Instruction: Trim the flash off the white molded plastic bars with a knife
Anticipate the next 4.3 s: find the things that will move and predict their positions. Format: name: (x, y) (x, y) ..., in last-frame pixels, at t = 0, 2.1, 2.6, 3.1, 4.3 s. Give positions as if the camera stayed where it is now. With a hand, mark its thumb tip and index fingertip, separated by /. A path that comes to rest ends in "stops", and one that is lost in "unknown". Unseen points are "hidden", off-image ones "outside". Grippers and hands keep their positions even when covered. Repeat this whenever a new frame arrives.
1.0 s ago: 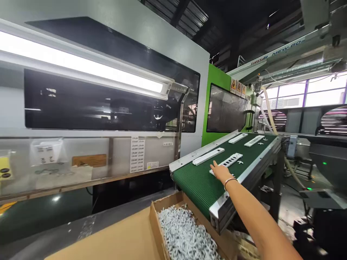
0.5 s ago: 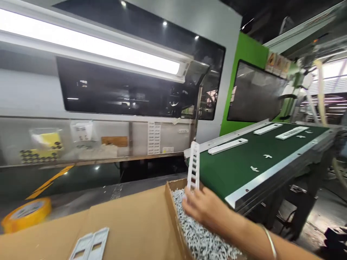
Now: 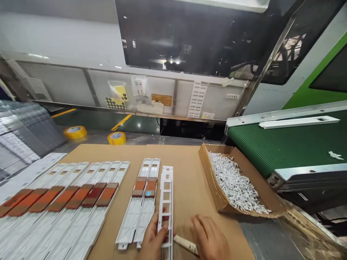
white slotted plastic bar: (166, 209) (170, 231) stops
small trimming knife: (186, 244) (185, 219) (186, 220) (185, 219) (185, 217)
left hand: (167, 221)/(165, 209) (173, 245)/(177, 233) unknown
right hand: (193, 234)/(188, 222) (180, 216)/(180, 215) (181, 217)/(180, 214) (179, 215)/(181, 214) (181, 214)/(181, 209)

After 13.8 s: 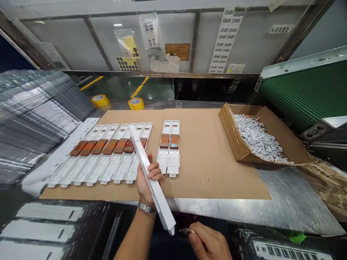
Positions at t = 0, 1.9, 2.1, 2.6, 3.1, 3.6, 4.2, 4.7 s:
white plastic bar with square hole: (151, 179) (158, 168) (154, 166) (151, 165) (149, 167) (167, 183) (171, 172) (166, 164)
small trimming knife: (192, 234) hidden (213, 218) (208, 210) (206, 210) (218, 202) (220, 208) (204, 218)
left hand: (144, 164)/(150, 155) (150, 164)/(158, 154) (159, 168)/(160, 160) (164, 169)/(160, 165) (164, 171)/(156, 164) (168, 177)/(166, 172) (163, 175)/(170, 170) (174, 163)/(169, 165)

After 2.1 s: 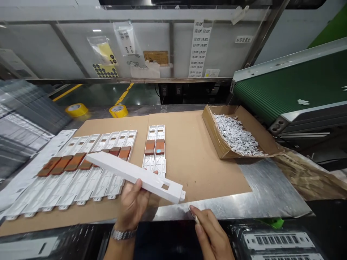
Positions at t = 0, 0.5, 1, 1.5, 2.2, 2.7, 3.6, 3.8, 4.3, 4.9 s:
white plastic bar with square hole: (136, 176) (130, 176) (128, 178) (149, 192) (152, 180) (146, 173) (150, 173) (151, 173) (145, 172) (131, 175)
small trimming knife: (197, 220) (193, 213) (192, 213) (203, 203) (203, 209) (189, 223) (185, 225) (184, 227) (192, 226) (190, 213)
left hand: (140, 178)/(142, 168) (144, 178)/(142, 174) (144, 180)/(137, 174) (148, 186)/(149, 181) (142, 184)/(153, 178) (154, 170)/(150, 173) unknown
right hand: (197, 227)/(190, 208) (195, 220)/(192, 203) (194, 220)/(192, 202) (205, 211)/(203, 194) (190, 206)/(186, 194) (189, 225)/(185, 234) (183, 224)/(187, 238) (182, 226)/(187, 240) (191, 231)/(185, 232) (191, 219)/(188, 203)

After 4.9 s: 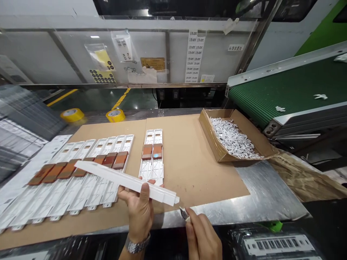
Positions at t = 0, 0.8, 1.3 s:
white plastic bar with square hole: (127, 181) (120, 182) (128, 181)
small trimming knife: (188, 220) (185, 218) (197, 208)
right hand: (189, 226)/(186, 209) (187, 224)/(185, 208) (197, 215)/(195, 201)

